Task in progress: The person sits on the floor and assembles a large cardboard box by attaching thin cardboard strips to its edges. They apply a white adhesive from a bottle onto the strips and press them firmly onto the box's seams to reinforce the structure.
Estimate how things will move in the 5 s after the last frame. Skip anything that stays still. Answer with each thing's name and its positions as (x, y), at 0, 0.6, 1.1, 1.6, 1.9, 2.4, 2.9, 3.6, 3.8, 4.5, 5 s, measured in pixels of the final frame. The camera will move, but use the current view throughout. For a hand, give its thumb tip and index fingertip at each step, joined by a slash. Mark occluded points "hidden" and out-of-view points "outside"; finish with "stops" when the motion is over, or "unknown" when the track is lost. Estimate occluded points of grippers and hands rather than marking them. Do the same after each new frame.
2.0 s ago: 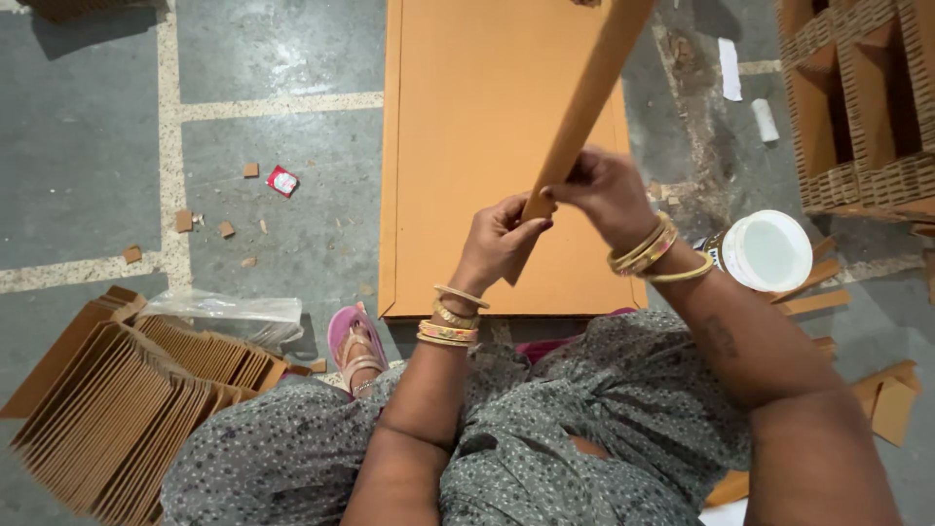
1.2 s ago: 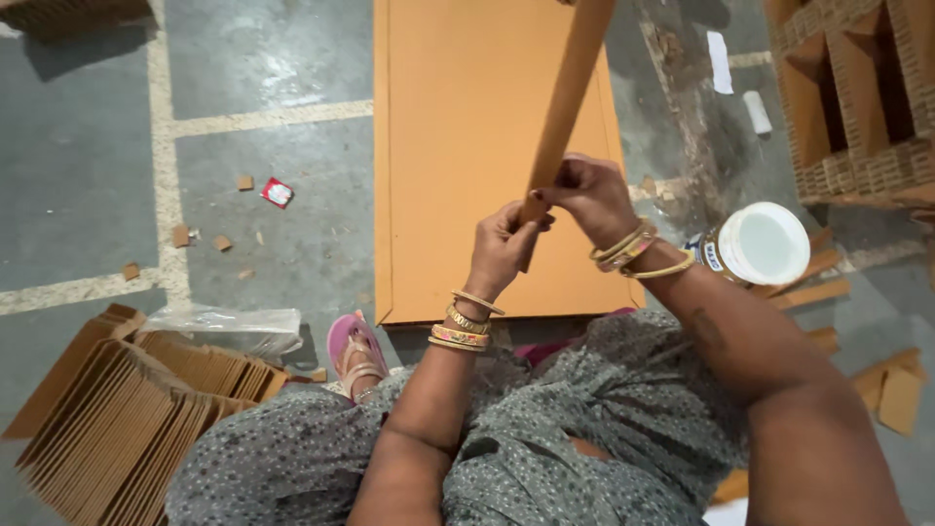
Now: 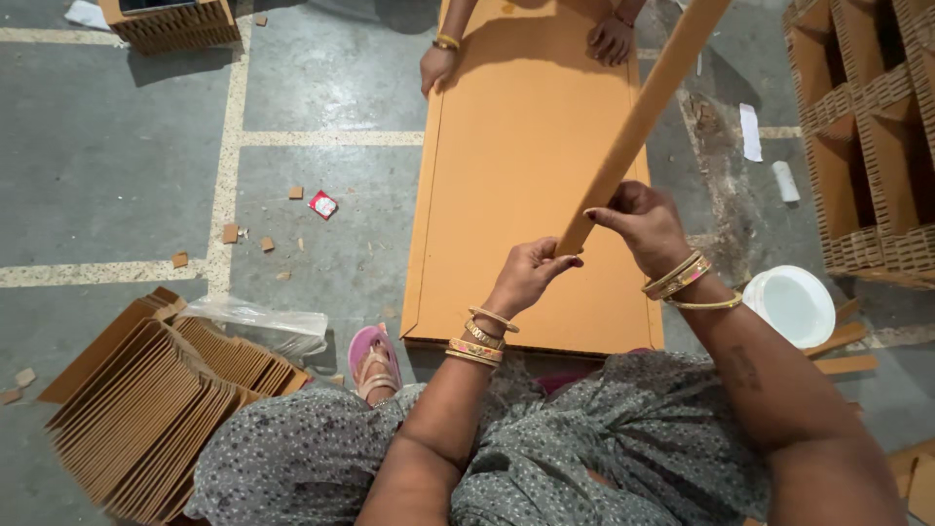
long thin cardboard strip: (643, 117) (494, 162) (424, 200) (388, 229) (406, 233) (431, 229) (425, 224) (430, 215) (430, 223) (428, 248) (440, 255)
left hand: (570, 258)/(576, 248) (518, 234)/(523, 216) (466, 230)/(457, 213) (408, 256)/(391, 241) (410, 260)/(408, 246) (437, 243)/(435, 225) (430, 233)/(436, 228) (441, 222)/(428, 235) (442, 224)/(425, 234) (445, 295)/(431, 283) (452, 302)/(430, 290)
right hand: (592, 215)/(591, 201) (523, 271)/(523, 261) (790, 104)/(792, 90) (512, 243)/(522, 231) (506, 274)/(517, 250) (504, 274)/(515, 249) (497, 285)/(509, 259) (495, 275)/(507, 249) (495, 276)/(507, 252) (425, 248)/(421, 221) (425, 227)/(442, 209)

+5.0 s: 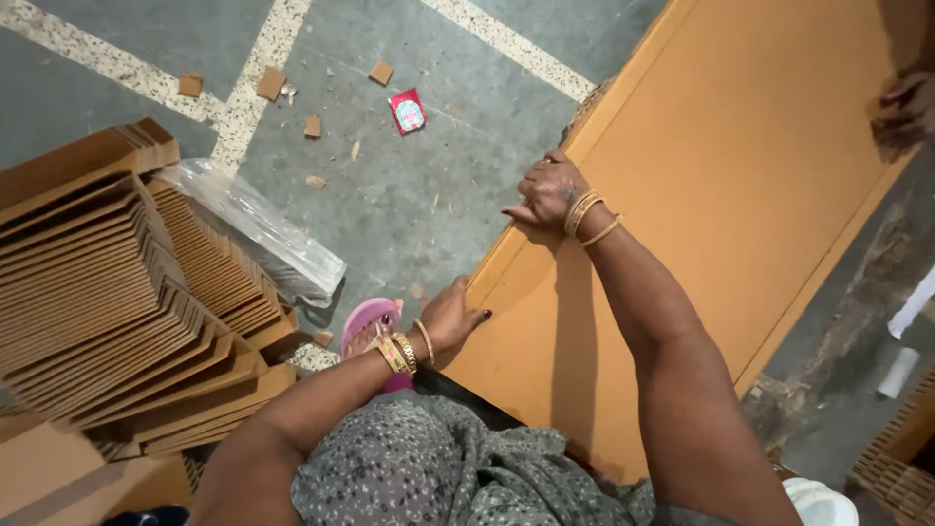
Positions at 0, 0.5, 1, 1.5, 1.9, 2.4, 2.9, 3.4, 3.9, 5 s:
long thin cardboard strip: (504, 250) (510, 237) (513, 221) (505, 230) (505, 231) (476, 250) (495, 244) (497, 232) (502, 228) (490, 216)
left hand: (488, 310)/(471, 277) (488, 314)/(469, 281) (480, 311)/(462, 276) (479, 308)/(463, 276) (475, 307)/(465, 288) (463, 312)/(447, 281) (465, 327)/(447, 295) (486, 304)/(463, 272) (485, 308)/(468, 270) (472, 281)/(452, 253)
right hand: (508, 210)/(537, 198) (522, 176)/(548, 172) (531, 147)/(561, 147) (517, 174)/(536, 183) (455, 271)/(473, 272) (473, 221)/(493, 228) (518, 157)/(537, 169) (515, 151)/(537, 159) (459, 255)/(478, 256) (513, 133)/(533, 149)

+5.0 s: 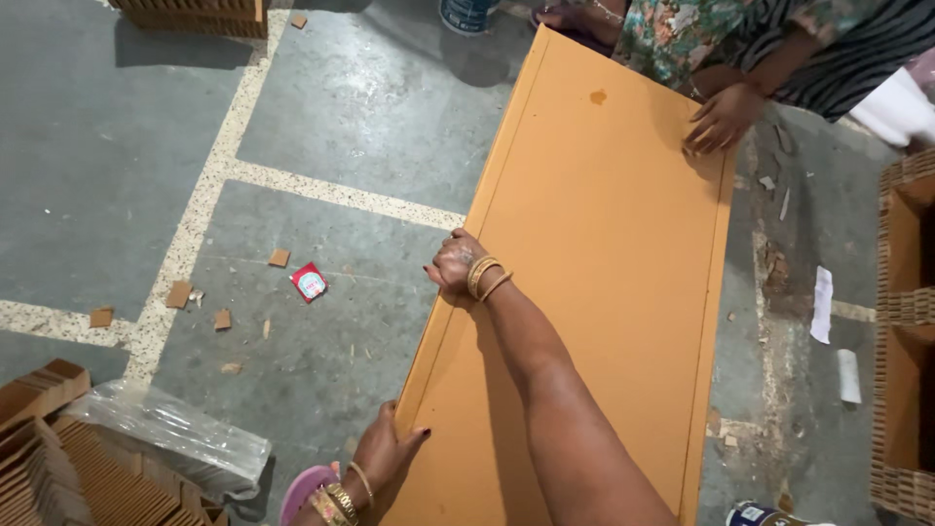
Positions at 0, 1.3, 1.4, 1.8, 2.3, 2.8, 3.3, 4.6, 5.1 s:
long thin cardboard strip: (427, 355) (437, 341) (434, 353) (433, 369) (438, 353) (434, 379) (425, 401) (415, 397) (416, 418)
left hand: (423, 431)/(397, 404) (425, 433)/(406, 411) (430, 429)/(416, 415) (436, 436)/(410, 408) (436, 433)/(406, 407) (442, 435)/(412, 402) (441, 447)/(413, 423) (436, 431)/(411, 407) (402, 399)/(428, 403)
right hand: (430, 271)/(452, 278) (393, 393)/(422, 391) (390, 414)/(414, 409) (420, 327)/(444, 329) (437, 265)/(461, 270) (415, 346)/(440, 348) (405, 393)/(427, 392) (392, 387)/(414, 387) (424, 429)/(407, 403)

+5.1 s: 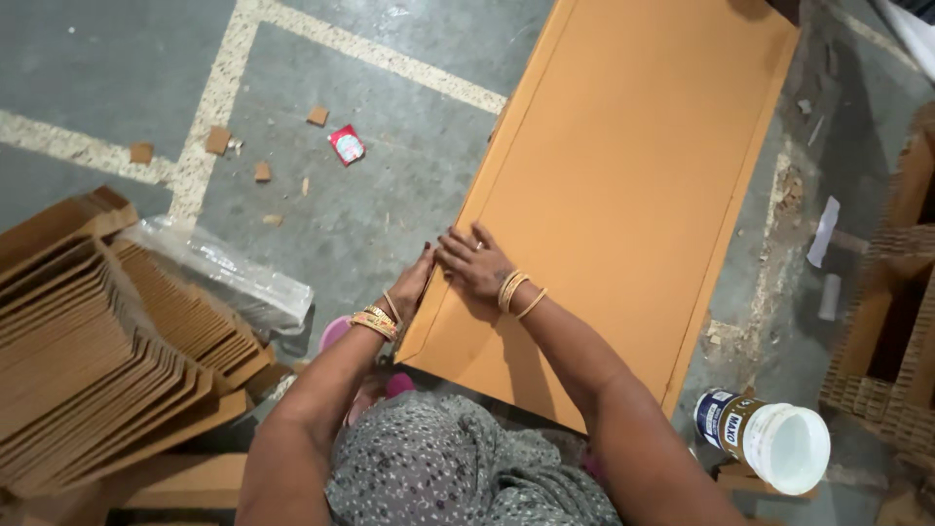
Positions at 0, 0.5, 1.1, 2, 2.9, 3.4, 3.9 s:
long thin cardboard strip: (441, 266) (452, 241) (461, 217) (454, 254) (467, 204) (468, 203) (449, 234)
left hand: (430, 248)/(450, 259) (457, 204)/(475, 211) (496, 124)/(509, 129) (449, 272)/(453, 266) (454, 281)/(436, 256) (457, 284)/(434, 262) (451, 288)/(427, 262)
right hand: (449, 275)/(438, 248) (446, 279)/(438, 261) (446, 279)/(439, 262) (456, 254)/(450, 235) (475, 132)/(493, 134) (480, 121)/(500, 128) (427, 226)/(445, 231)

